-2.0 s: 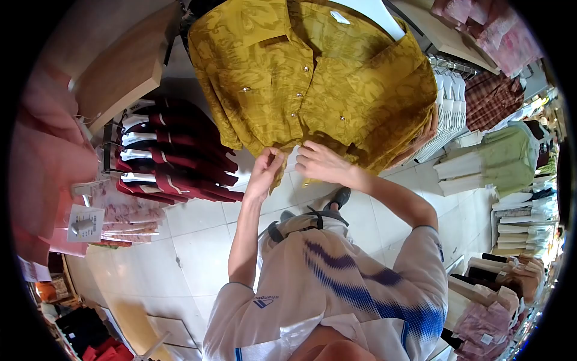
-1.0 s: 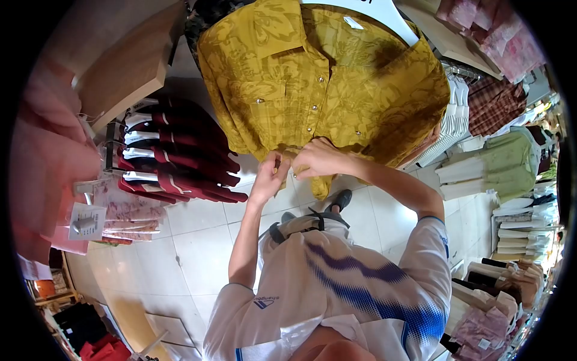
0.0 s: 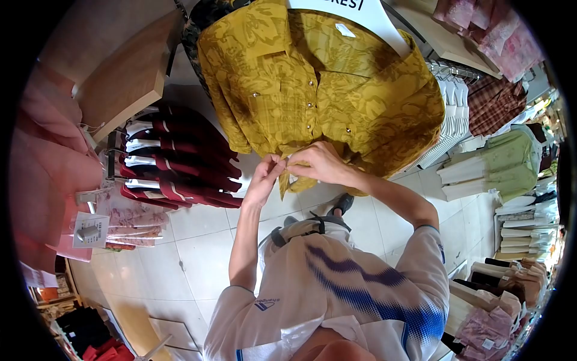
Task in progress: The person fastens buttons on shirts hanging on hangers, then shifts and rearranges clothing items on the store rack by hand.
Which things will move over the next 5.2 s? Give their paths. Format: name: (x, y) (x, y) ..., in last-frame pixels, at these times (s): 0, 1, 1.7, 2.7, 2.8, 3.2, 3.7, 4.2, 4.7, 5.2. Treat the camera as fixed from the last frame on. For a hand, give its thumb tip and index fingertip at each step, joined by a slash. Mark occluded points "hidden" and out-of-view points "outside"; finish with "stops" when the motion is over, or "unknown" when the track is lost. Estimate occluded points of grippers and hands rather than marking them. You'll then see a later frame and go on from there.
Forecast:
left hand: (283, 160)/(283, 163) (284, 166)/(281, 160) (289, 166)/(287, 160) (290, 168)/(287, 164) (289, 168)/(287, 165) (291, 166)/(287, 164) (294, 169)/(285, 167) (293, 165)/(285, 160) stops
right hand: (294, 169)/(293, 163) (292, 167)/(292, 162) (297, 166)/(302, 161) (295, 168)/(307, 164) (294, 170)/(306, 161) (294, 168)/(299, 154) (304, 169)/(293, 161) (309, 167)/(306, 162) (304, 162)/(310, 160) (303, 162)/(304, 157)

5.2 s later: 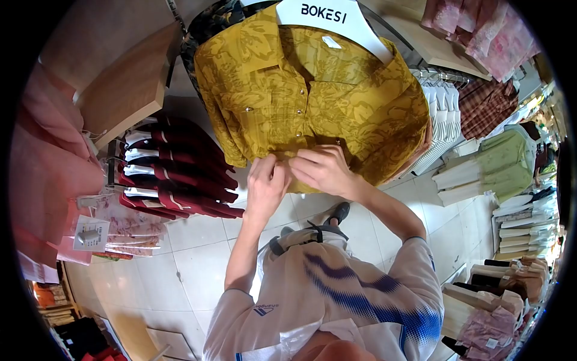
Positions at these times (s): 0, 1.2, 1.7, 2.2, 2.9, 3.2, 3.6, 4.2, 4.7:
mustard yellow shirt on white hanger: hidden hidden hidden (420, 132) (393, 138) (413, 148) (452, 189) (436, 237) (347, 234)
left hand: (286, 172)/(282, 166) (285, 171)/(285, 164) (286, 183)/(280, 180) (301, 194)/(289, 204) (333, 188)/(324, 193) (356, 201)/(350, 202) (426, 200)/(424, 190) (398, 228)/(396, 226) (304, 227)/(299, 221)
right hand: (296, 169)/(297, 164) (303, 168)/(301, 162) (317, 172)/(319, 168) (360, 181)/(368, 180) (401, 122)/(409, 119) (423, 136)/(429, 132) (484, 209)/(487, 192) (464, 232)/(462, 210) (396, 87)/(404, 54)

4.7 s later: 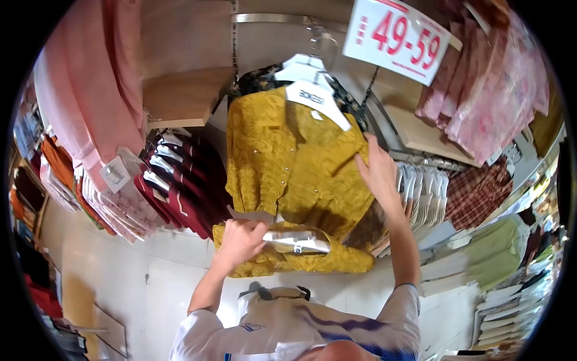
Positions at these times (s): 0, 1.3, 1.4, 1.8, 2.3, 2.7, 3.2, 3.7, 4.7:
mustard yellow shirt on white hanger: (293, 162) (322, 229) (316, 206) (315, 145) (324, 124) (356, 118) (346, 116) stops
mustard yellow shirt on white hanger: (293, 255) (274, 260) (268, 245) (282, 219) (279, 180) (290, 176) (295, 169) (282, 160) (276, 156)
brown and yellow floral shirt on white hanger: (368, 227) (368, 227) (368, 227) (368, 227) (368, 227) (368, 227) (368, 227) (377, 217) (395, 218)
left hand: (263, 239)/(260, 230) (254, 226)/(253, 221) (253, 210)/(249, 203) (253, 177)/(250, 169) (250, 133)/(241, 125) (284, 104)/(276, 92) (290, 104)/(279, 95) (286, 100)/(271, 83) (302, 259)/(298, 255)
right hand: (355, 156)/(366, 132) (395, 243)/(400, 236) (398, 235)/(400, 217) (387, 158)/(391, 140) (367, 133)/(370, 117) (368, 131)/(373, 116) (397, 172)/(397, 164) (402, 209)/(407, 202) (417, 226)/(424, 222)

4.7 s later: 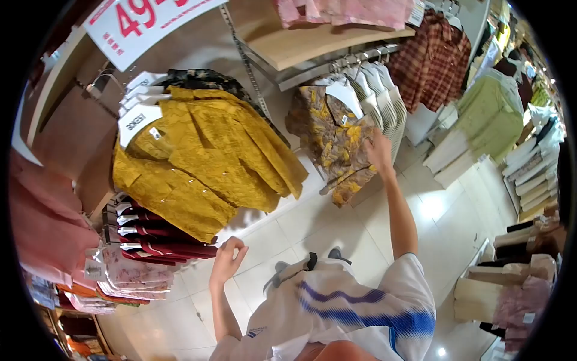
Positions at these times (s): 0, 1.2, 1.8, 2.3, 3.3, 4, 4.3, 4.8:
brown and yellow floral shirt on white hanger: (338, 144) (242, 237) (157, 205) (178, 187) (199, 175) (234, 162) stops
peach shirt on white hanger: (316, 186) (316, 186) (316, 186) (316, 186) (316, 186) (351, 143) (344, 161) (368, 157)
left hand: (247, 249)/(241, 247) (294, 250)/(294, 242) (230, 245)/(235, 245) (230, 245)/(232, 245) (235, 242)/(228, 239) (308, 216)/(292, 199) (308, 194)/(303, 192) (315, 163)/(328, 164)
right hand: (367, 140)/(373, 131) (334, 161)/(313, 129) (212, 113)/(195, 102) (217, 117)/(205, 100) (285, 198)/(287, 180) (312, 177)/(314, 182) (305, 184)/(305, 189) (337, 205)/(349, 192)

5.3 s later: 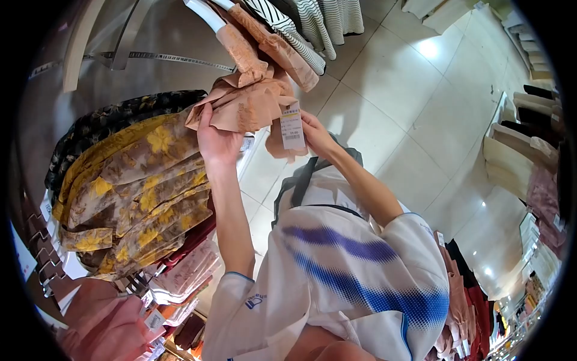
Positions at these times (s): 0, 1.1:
left hand: (205, 104)/(223, 91) (252, 136)/(257, 135)
right hand: (293, 117)/(281, 112) (302, 99)/(298, 101)

